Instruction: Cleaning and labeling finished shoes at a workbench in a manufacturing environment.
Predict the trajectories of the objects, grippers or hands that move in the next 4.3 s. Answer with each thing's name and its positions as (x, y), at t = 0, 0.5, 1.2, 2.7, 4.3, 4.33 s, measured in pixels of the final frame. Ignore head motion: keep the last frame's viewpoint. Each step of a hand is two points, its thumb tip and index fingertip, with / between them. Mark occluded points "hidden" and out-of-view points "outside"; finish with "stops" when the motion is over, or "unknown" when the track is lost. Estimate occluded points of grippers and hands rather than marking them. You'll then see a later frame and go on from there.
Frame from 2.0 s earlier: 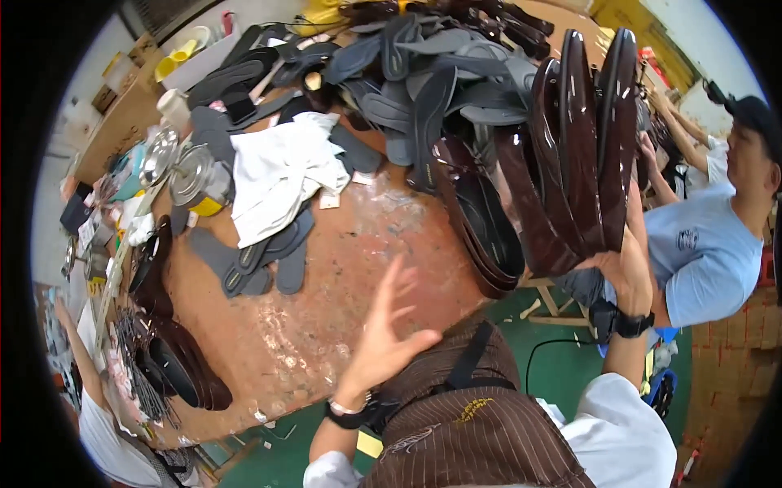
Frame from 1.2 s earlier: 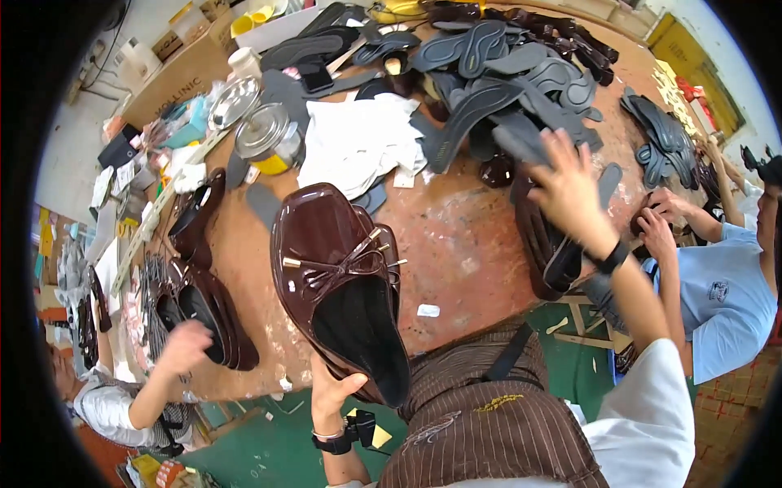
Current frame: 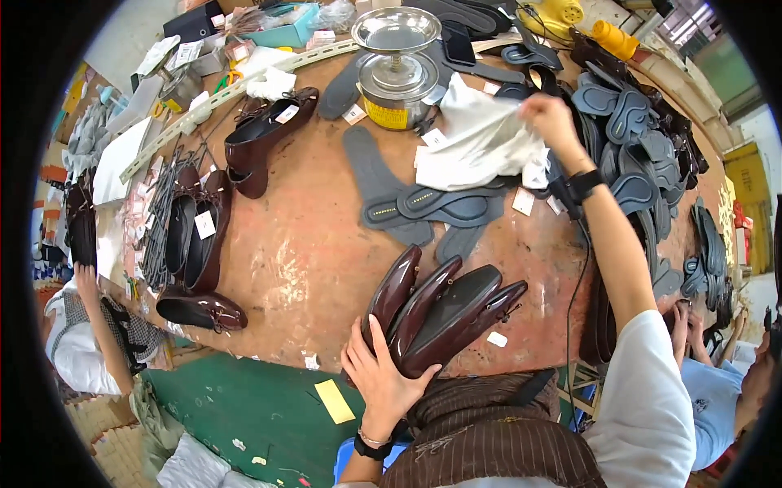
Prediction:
stack of four burgundy shoes: (440, 310) (470, 323) (470, 323) (431, 328) (256, 167) (226, 169)
white cloth: (483, 140) (705, 215) (535, 301) (517, 306) (537, 319) (537, 319)
left hand: (437, 365)/(370, 314) (459, 361)/(417, 314) (465, 357)/(424, 309) (434, 374)/(420, 341) (279, 201)/(274, 196) (313, 224)/(320, 221)
right hand: (530, 110)/(530, 109) (699, 228)/(685, 201) (521, 323)/(526, 300) (490, 351)/(498, 319) (601, 369)/(614, 361) (607, 372)/(618, 364)

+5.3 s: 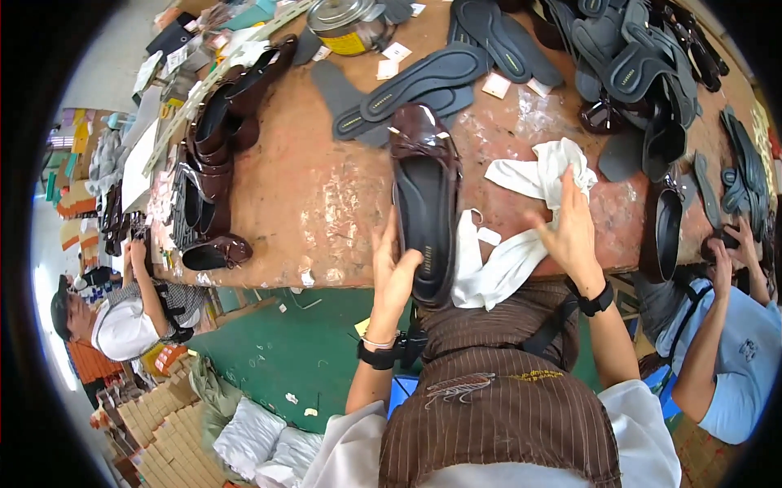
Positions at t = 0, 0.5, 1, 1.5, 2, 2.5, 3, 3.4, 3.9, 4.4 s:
white cloth: (532, 220) (518, 241) (572, 109) (486, 152) (483, 128) (423, 251) (456, 160) (438, 147) (472, 154) (472, 157)
burgundy shoe with bow: (424, 201) (263, 183) (453, 212) (433, 222) (322, 215) stops
nested pair of burgundy shoes: (489, 208) (420, 213) (420, 213) (420, 213) (420, 213) (426, 194) (425, 233) (425, 217) (425, 213) (424, 220)
left hand: (420, 254)/(404, 212) (266, 222)/(278, 206) (434, 250)/(420, 224) (420, 242)/(410, 232) (310, 243)/(317, 238) (413, 253)/(386, 223) (398, 242)/(390, 219) (411, 233)/(388, 213) (424, 237)/(396, 218) (422, 235)/(393, 217)
right hand: (548, 213)/(576, 166) (562, 240)/(559, 225) (523, 143)/(539, 110) (485, 130)/(504, 103) (479, 131)/(487, 108) (439, 247)/(440, 229) (432, 198)/(443, 194) (434, 144)/(443, 128) (433, 127)/(440, 127) (423, 153)/(429, 152)

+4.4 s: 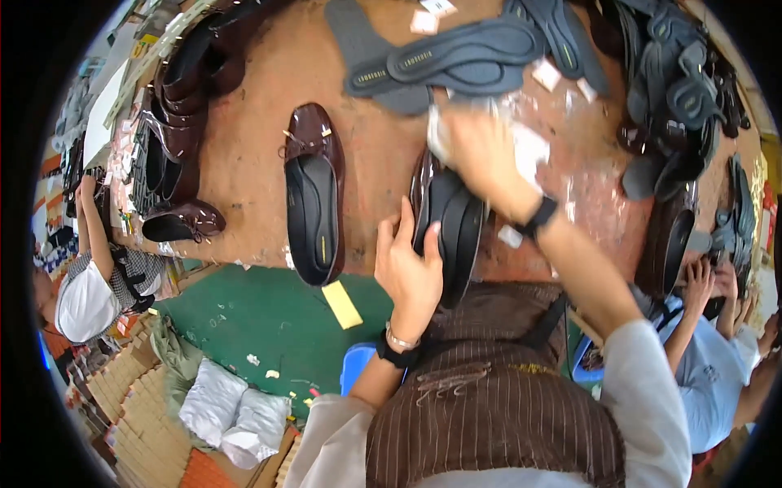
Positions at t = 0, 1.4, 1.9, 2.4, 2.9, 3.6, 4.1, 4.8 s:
white cloth: (507, 146) (504, 228) (578, 205) (590, 191) stops
burgundy shoe with bow: (314, 195) (314, 195) (314, 195) (314, 195) (396, 196) (479, 238) stops
nested pair of burgundy shoes: (450, 213) (414, 203) (223, 126) (171, 72) (151, 87) stops
small white hang tag: (546, 74) (546, 74) (546, 74) (543, 89) (601, 149) (563, 203) (533, 241) (522, 244)
left hand: (436, 224)/(403, 199) (383, 224)/(379, 214) (213, 167)/(217, 177) (182, 125)/(155, 123) (372, 248)/(366, 223) (451, 190)/(450, 183) (436, 180)/(433, 176) (438, 181)/(434, 172)
right hand: (448, 128)/(454, 128) (514, 142)/(512, 143) (628, 175)/(635, 163) (550, 45)/(559, 52) (624, 91)/(616, 90) (481, 194)/(480, 190) (511, 213)/(503, 211) (495, 212)/(479, 212)

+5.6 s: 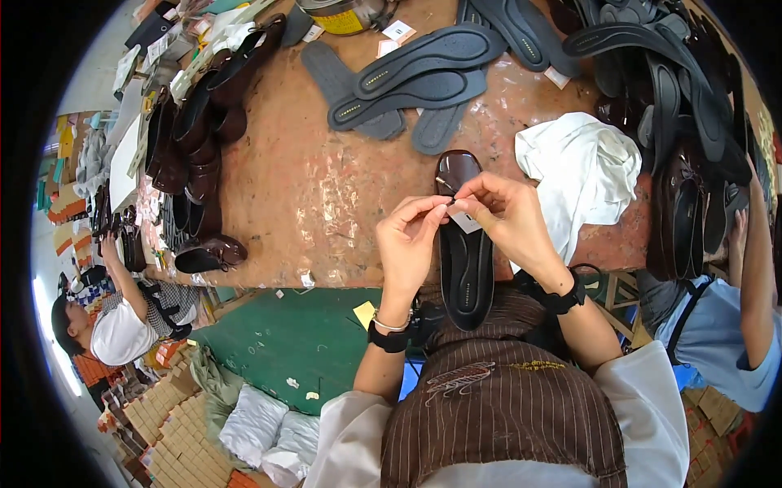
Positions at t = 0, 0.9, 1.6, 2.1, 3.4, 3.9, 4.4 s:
white cloth: (574, 177) (574, 177) (574, 177) (574, 177) (448, 137) (411, 209) (548, 249)
burgundy shoe with bow: (464, 242) (464, 242) (302, 200) (222, 119) stops
nested pair of burgundy shoes: (678, 213) (678, 213) (677, 216) (668, 193) (422, 233) (414, 265) (443, 247)
small white hang tag: (466, 220) hidden (281, 172) (230, 102) stops
left hand: (441, 207)/(445, 199) (421, 216)/(425, 216) (292, 216)/(279, 186) (550, 272)/(521, 170) (443, 270)/(394, 226) (388, 286)/(389, 232) (456, 278)/(397, 227)
right hand: (462, 203)/(463, 199) (440, 218)/(444, 214) (647, 269)/(665, 263) (641, 318)/(658, 310) (434, 246)/(410, 229) (432, 259)/(404, 251) (578, 228)/(576, 200)

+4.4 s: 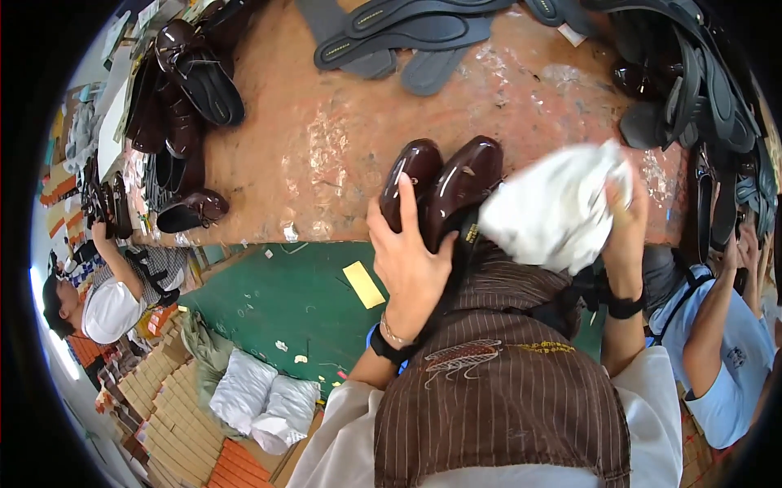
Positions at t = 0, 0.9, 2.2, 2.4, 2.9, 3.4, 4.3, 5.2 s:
white cloth: (556, 207) (441, 290) (571, 102) (571, 102) (571, 102) (571, 102) (571, 102) (447, 161)
nested pair of burgundy shoes: (442, 195) (369, 165) (148, 83) (178, 52) (170, 71) stops
burgundy shoe with bow: hidden hidden (736, 201) (736, 201) (694, 195) (680, 189) (532, 171) (416, 217)
burgundy shoe with bow: hidden hidden (711, 196) (711, 196) (711, 196) (711, 196) hidden (455, 253)
left hand: (453, 233)/(392, 173) (398, 207)/(406, 180) (136, 101)/(130, 86) (149, 71)/(145, 68) (202, 104)/(181, 89) (455, 185)/(440, 136) (491, 236)/(471, 156) (433, 242)/(453, 216)
right hand: (590, 187)/(588, 158) (468, 277)/(476, 254) (605, 183)/(612, 170) (667, 225)/(681, 217) (678, 227)/(685, 228) (679, 235)/(682, 228) (582, 227)/(587, 183) (447, 193)/(419, 169)

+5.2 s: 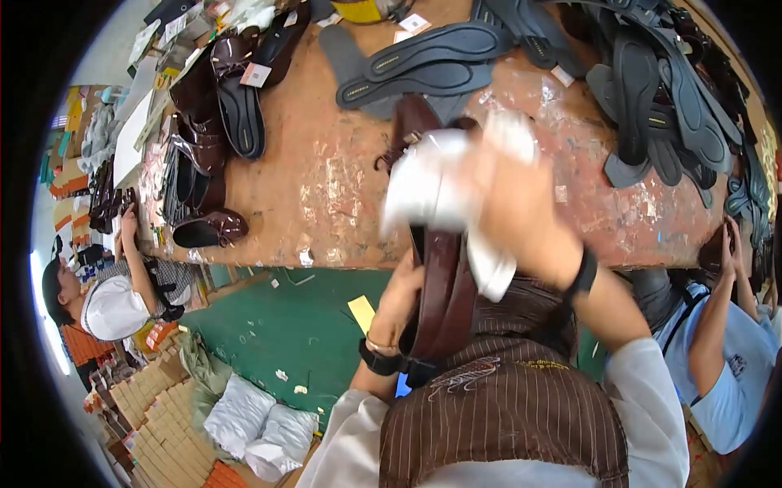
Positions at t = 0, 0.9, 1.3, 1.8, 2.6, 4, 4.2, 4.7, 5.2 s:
white cloth: (452, 189) (521, 144) (503, 162) (451, 299) (629, 188) stops
burgundy shoe with bow: (425, 238) (473, 196) (449, 219) (488, 201) (465, 190) (449, 191) (448, 194) (449, 192) (456, 190)
burgundy shoe with bow: (458, 274) (496, 217) (471, 236) (529, 219) (425, 166) hidden hidden hidden hidden
left hand: (437, 268)/(456, 246) (463, 244)/(426, 178) (410, 264)/(357, 179) (453, 237)/(437, 170) (451, 231)/(419, 193) (426, 215)/(418, 180) (427, 213)/(415, 180) (421, 204)/(417, 177) (434, 195)/(431, 186)
right hand: (451, 220)/(427, 197) (510, 149)/(523, 130) (489, 173)/(489, 139) (458, 321)/(447, 305) (445, 33)/(442, 33) (446, 196)/(452, 195) (444, 201)/(450, 200) (441, 196)/(446, 197) (451, 197)/(452, 195)

